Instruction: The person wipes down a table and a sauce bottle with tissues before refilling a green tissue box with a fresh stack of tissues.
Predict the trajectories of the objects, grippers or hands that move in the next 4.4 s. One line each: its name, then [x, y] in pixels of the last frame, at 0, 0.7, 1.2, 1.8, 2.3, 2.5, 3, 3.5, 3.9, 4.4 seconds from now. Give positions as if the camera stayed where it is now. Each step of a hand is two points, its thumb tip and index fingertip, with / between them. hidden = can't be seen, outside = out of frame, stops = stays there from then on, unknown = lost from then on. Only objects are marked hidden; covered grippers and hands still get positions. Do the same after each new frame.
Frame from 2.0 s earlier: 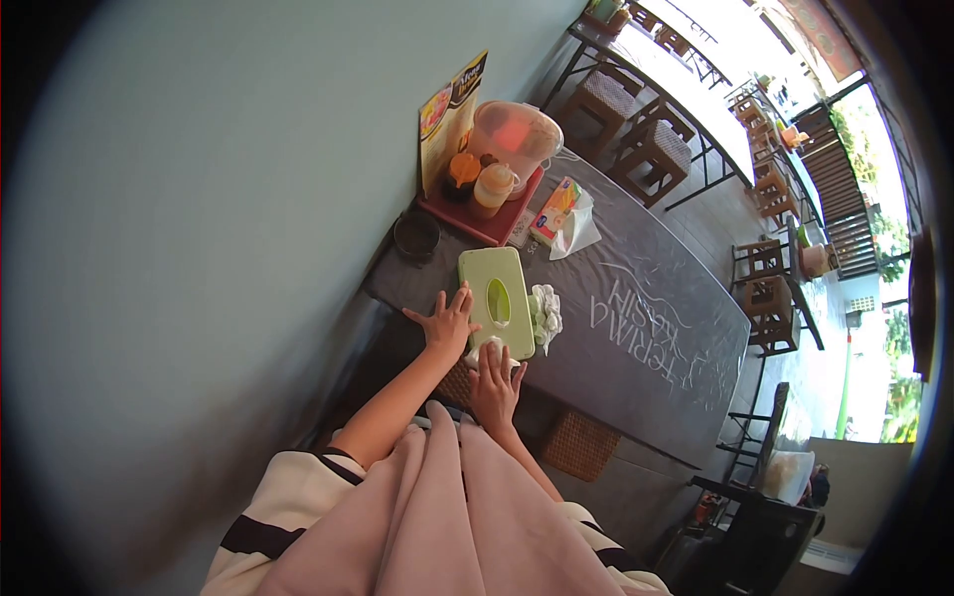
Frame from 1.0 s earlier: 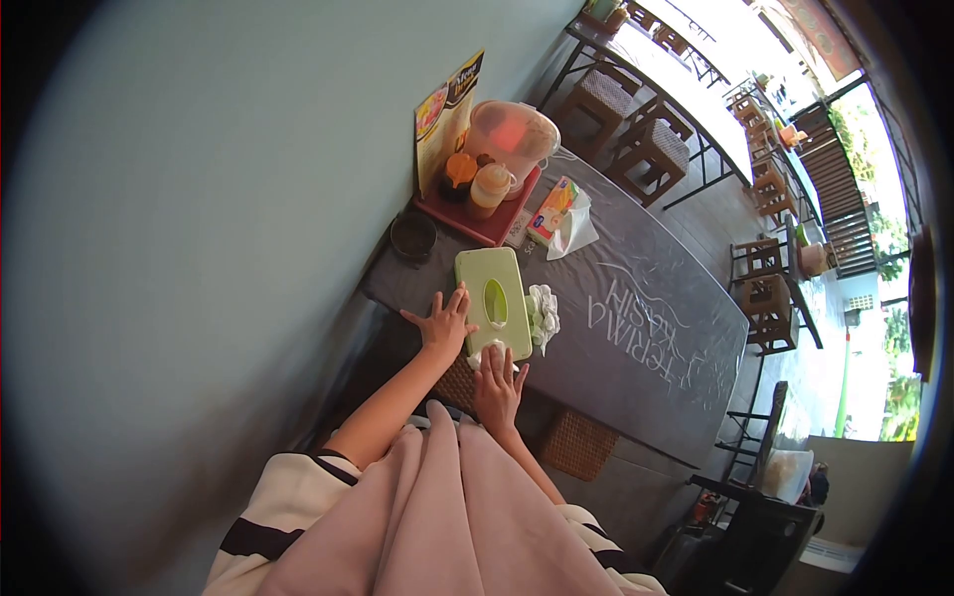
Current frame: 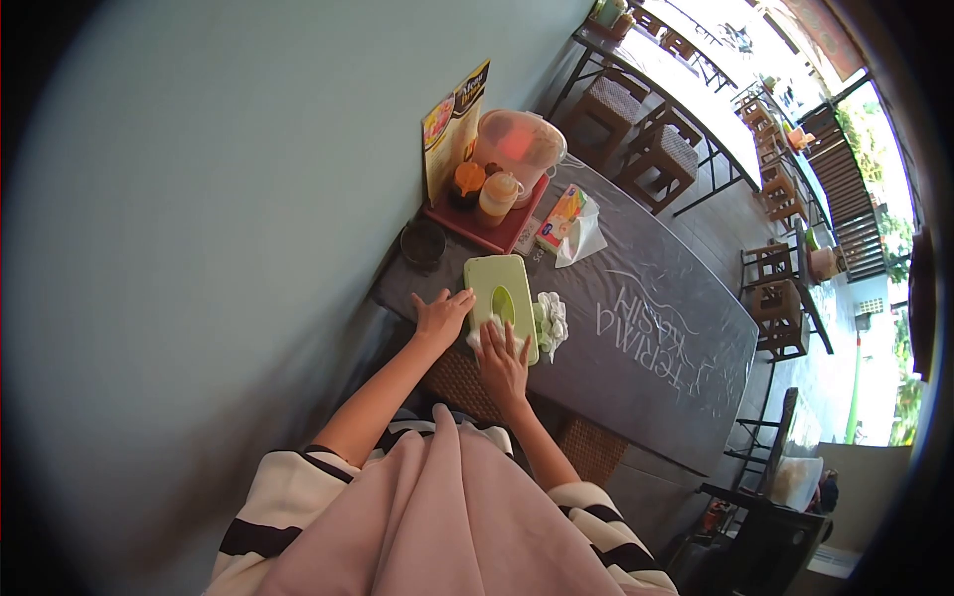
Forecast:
crumpled white wiping tissue: [490, 332] [493, 347] [530, 334] [533, 349] [546, 305] [523, 261] [552, 339] [547, 306] [551, 319] [557, 321]
left hand: [458, 312]/[471, 297] [458, 313]/[471, 297] [479, 329]/[479, 301] [493, 341]/[483, 304] [492, 343]/[484, 305] [492, 343]/[486, 305] [493, 341]/[483, 302] [474, 341]/[500, 295] [470, 322]/[500, 302] [471, 330]/[491, 312]
right hand: [480, 351]/[485, 326] [483, 369]/[485, 344] [521, 344]/[533, 324] [521, 362]/[534, 343] [536, 312]/[542, 296] [514, 271]/[518, 252] [543, 350]/[547, 334] [557, 318]/[558, 303] [547, 348]/[555, 314] [554, 338]/[575, 316]

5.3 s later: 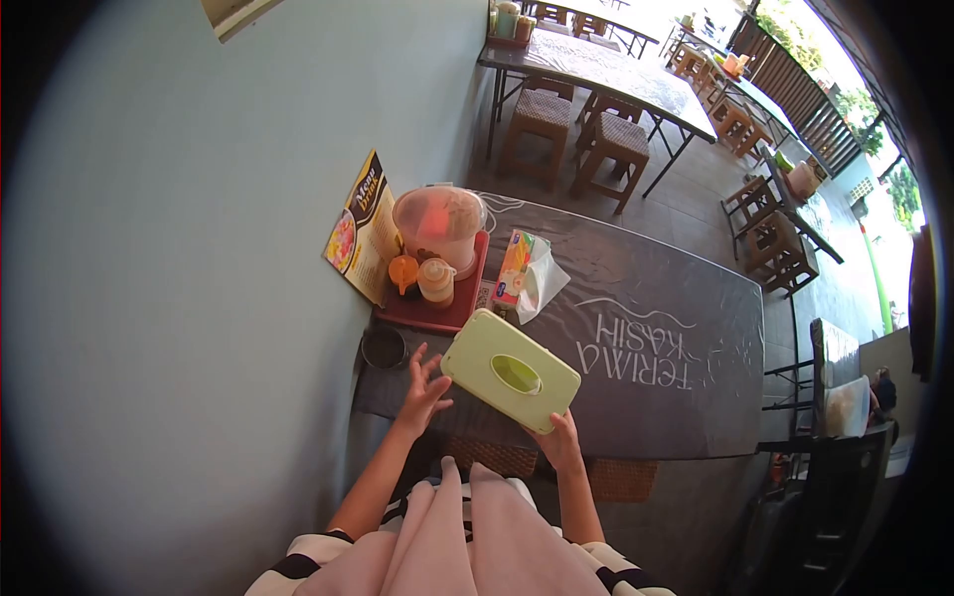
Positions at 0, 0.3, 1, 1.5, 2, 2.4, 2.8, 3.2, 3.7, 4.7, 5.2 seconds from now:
pale green tissue box lid: [513, 372] [485, 385] [467, 413] [469, 410] [501, 377] [598, 391] [597, 402] [592, 408] stops
bright green tissue box base: [513, 375] [486, 387] [458, 422] [463, 419] [465, 400] stops
left hand: [448, 377]/[425, 350] [437, 400]/[410, 373] [446, 437]/[416, 388] [448, 433]/[419, 387] [443, 427]/[412, 380] [422, 412]/[398, 385] [479, 416]/[471, 406] [476, 411]/[466, 404] [472, 400]/[466, 393] [451, 387]/[447, 380] [438, 380]/[437, 374]
right hand: [555, 414]/[547, 393] [533, 419]/[554, 393] [460, 444]/[471, 415] [460, 443]/[476, 417] [493, 409]/[500, 396] [595, 392]/[596, 386] [573, 405]/[594, 406] [565, 404]/[585, 402] [485, 415]/[499, 404] [503, 396]/[510, 392] [503, 392]/[515, 389]

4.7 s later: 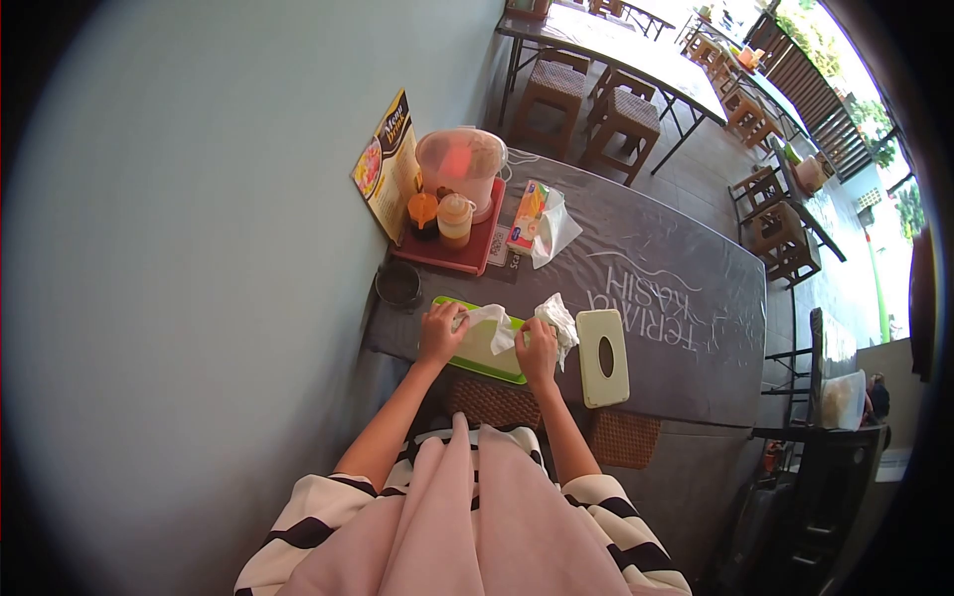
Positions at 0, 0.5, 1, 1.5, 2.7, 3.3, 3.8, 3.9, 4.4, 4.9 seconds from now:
pale green tissue box lid: [604, 358] [604, 358] [604, 358] [604, 358] [604, 358] [604, 358] [606, 353] [617, 345] [489, 333] [481, 337]
left hand: [466, 319]/[462, 312] [454, 312]/[453, 305] [456, 314]/[454, 309] [438, 335]/[440, 328] [448, 315]/[442, 305] [479, 354]/[482, 331] [496, 364]/[495, 345] [499, 364]/[497, 346] [416, 331]/[416, 322] [428, 344]/[419, 334]
right hand: [518, 332]/[525, 329] [517, 329]/[530, 327] [534, 334]/[540, 328] [534, 359]/[528, 350] [513, 366]/[511, 344] [549, 362]/[572, 338] [581, 377]/[604, 366] [589, 369]/[612, 361] [498, 379]/[501, 350] [492, 379]/[491, 349]

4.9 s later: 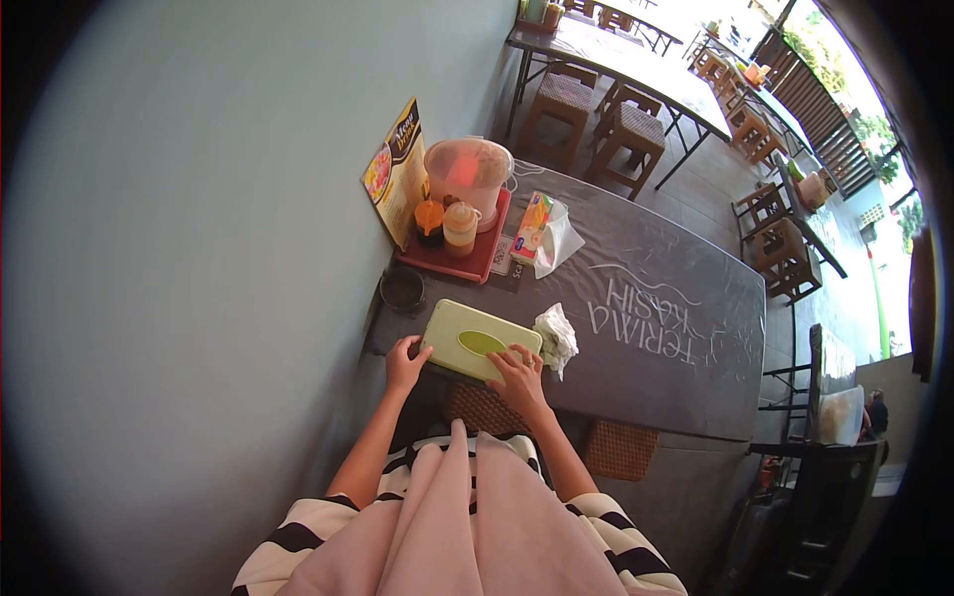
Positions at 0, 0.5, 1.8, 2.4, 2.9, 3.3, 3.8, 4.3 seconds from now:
left hand: [429, 348]/[420, 339] [430, 348]/[421, 341] [430, 349]/[420, 342] [430, 349]/[419, 342] [430, 349]/[420, 343] [430, 348]/[420, 342] [430, 348]/[421, 338] [454, 354]/[449, 342]
right hand: [491, 385]/[491, 356] [494, 387]/[494, 352] [451, 348]/[478, 362] [450, 347]/[475, 362] [466, 345]/[480, 351] [501, 323]/[496, 336] [483, 337]/[490, 329] [501, 352]/[510, 346]

